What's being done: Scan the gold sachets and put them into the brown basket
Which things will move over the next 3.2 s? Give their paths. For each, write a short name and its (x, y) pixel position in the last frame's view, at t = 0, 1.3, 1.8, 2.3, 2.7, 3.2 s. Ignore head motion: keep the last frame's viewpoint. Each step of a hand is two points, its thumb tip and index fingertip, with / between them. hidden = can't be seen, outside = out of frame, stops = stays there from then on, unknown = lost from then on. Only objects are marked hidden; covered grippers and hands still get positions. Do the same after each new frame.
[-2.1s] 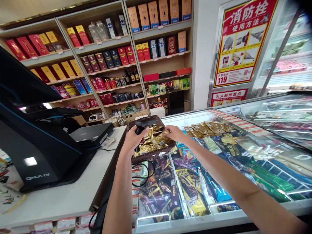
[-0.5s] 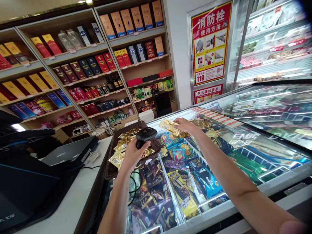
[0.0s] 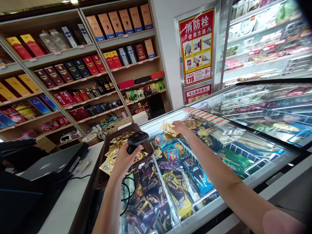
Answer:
black handheld barcode scanner: (136, 140) (93, 148) (106, 144) (115, 142) (126, 141) (144, 143)
gold sachet: hidden (117, 152) (144, 137) (149, 137) (163, 128) (167, 130)
left hand: (143, 146)/(139, 148) (101, 149)/(100, 156) (113, 145)/(110, 153) (123, 144)/(118, 151) (133, 146)/(128, 151) (150, 150)/(146, 150)
right hand: (173, 129)/(171, 127) (115, 160)/(124, 150) (150, 128)/(150, 128) (153, 137)/(155, 136) (162, 121)/(164, 122) (165, 122)/(165, 124)

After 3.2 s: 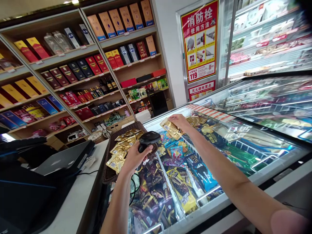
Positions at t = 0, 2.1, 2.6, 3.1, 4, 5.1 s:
black handheld barcode scanner: (148, 140) (109, 142) (122, 138) (125, 139) (142, 138) (103, 145)
gold sachet: hidden (154, 132) (160, 128) (165, 123) (161, 125) hidden
left hand: (154, 146)/(150, 147) (116, 145)/(114, 150) (129, 143)/(124, 149) (133, 143)/(128, 149) (148, 144)/(143, 146) (110, 146)/(109, 152)
right hand: (168, 119)/(168, 121) (155, 123)/(158, 124) unknown

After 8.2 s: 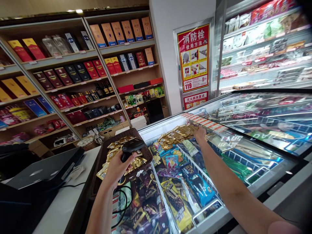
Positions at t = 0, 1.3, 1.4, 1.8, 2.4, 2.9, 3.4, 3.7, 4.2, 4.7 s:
black handheld barcode scanner: (131, 148) (115, 148) (122, 149) (127, 146) (136, 147) (134, 147) (132, 146) (116, 150) (88, 160) (91, 159)
gold sachet: hidden (139, 152) (142, 149) (154, 139) (156, 136) (165, 128) (181, 130) hidden hidden hidden
left hand: (138, 153)/(133, 156) (123, 152)/(118, 157) (128, 152)/(123, 156) (133, 151)/(128, 156) (142, 152)/(137, 156) (141, 152)/(136, 155) (139, 153)/(132, 157) (125, 155)/(119, 160) (98, 160)/(94, 168) (101, 159)/(96, 167)
right hand: (196, 130)/(196, 128) (142, 153)/(140, 153) unknown

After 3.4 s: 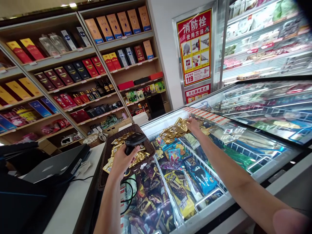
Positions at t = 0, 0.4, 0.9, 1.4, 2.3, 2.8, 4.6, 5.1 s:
black handheld barcode scanner: (134, 141) (119, 146) (93, 155) (96, 154) (132, 141) (139, 141) (96, 151) (104, 146)
gold sachet: hidden hidden hidden (128, 146) (159, 133) hidden hidden hidden
left hand: (141, 147)/(135, 151) (128, 150)/(122, 155) (103, 155)/(99, 163) (105, 154)/(101, 162) (140, 145)/(134, 151) (146, 145)/(141, 151) (105, 153)/(102, 161) (111, 149)/(108, 156)
right hand: (188, 125)/(187, 122) (181, 126)/(179, 124) unknown

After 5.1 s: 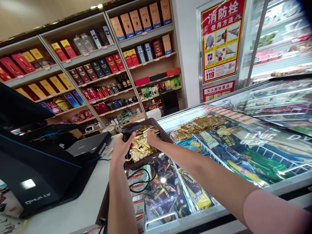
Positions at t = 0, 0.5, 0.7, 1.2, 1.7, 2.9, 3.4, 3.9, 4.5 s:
black handheld barcode scanner: (130, 130) (139, 128) (144, 128) (155, 129) (157, 130) (129, 135) (138, 131) (149, 129) (160, 131)
gold sachet: (151, 134) (157, 132) (168, 129) (175, 125) (179, 126) hidden hidden hidden hidden
gold sachet: hidden hidden hidden hidden hidden (146, 146) (153, 138) (170, 126) (177, 126)
left hand: (136, 133)/(132, 139) (147, 131)/(141, 136) (151, 131)/(147, 136) (162, 133)/(156, 139) (165, 134)/(159, 138) (137, 137)/(132, 143) (146, 133)/(141, 138) (155, 132)/(150, 138) (166, 136)/(161, 139)

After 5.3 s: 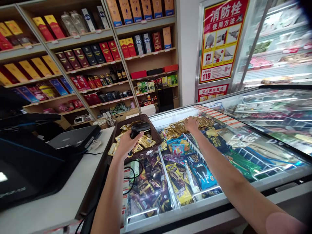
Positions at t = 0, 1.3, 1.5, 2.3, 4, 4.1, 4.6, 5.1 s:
black handheld barcode scanner: (139, 129) (135, 126) (138, 125) (160, 135) (158, 141) (147, 139) (137, 141) (126, 142)
gold sachet: hidden (174, 132) (179, 128) (179, 127) hidden (199, 129) hidden hidden
left hand: (144, 133)/(139, 137) (141, 131)/(136, 135) (145, 129)/(139, 134) (165, 141)/(159, 144) (163, 148)/(159, 150) (153, 145)/(149, 148) unknown
right hand: (185, 121)/(188, 119) (173, 130)/(175, 126) (182, 128)/(186, 127) (183, 130)/(185, 128) unknown

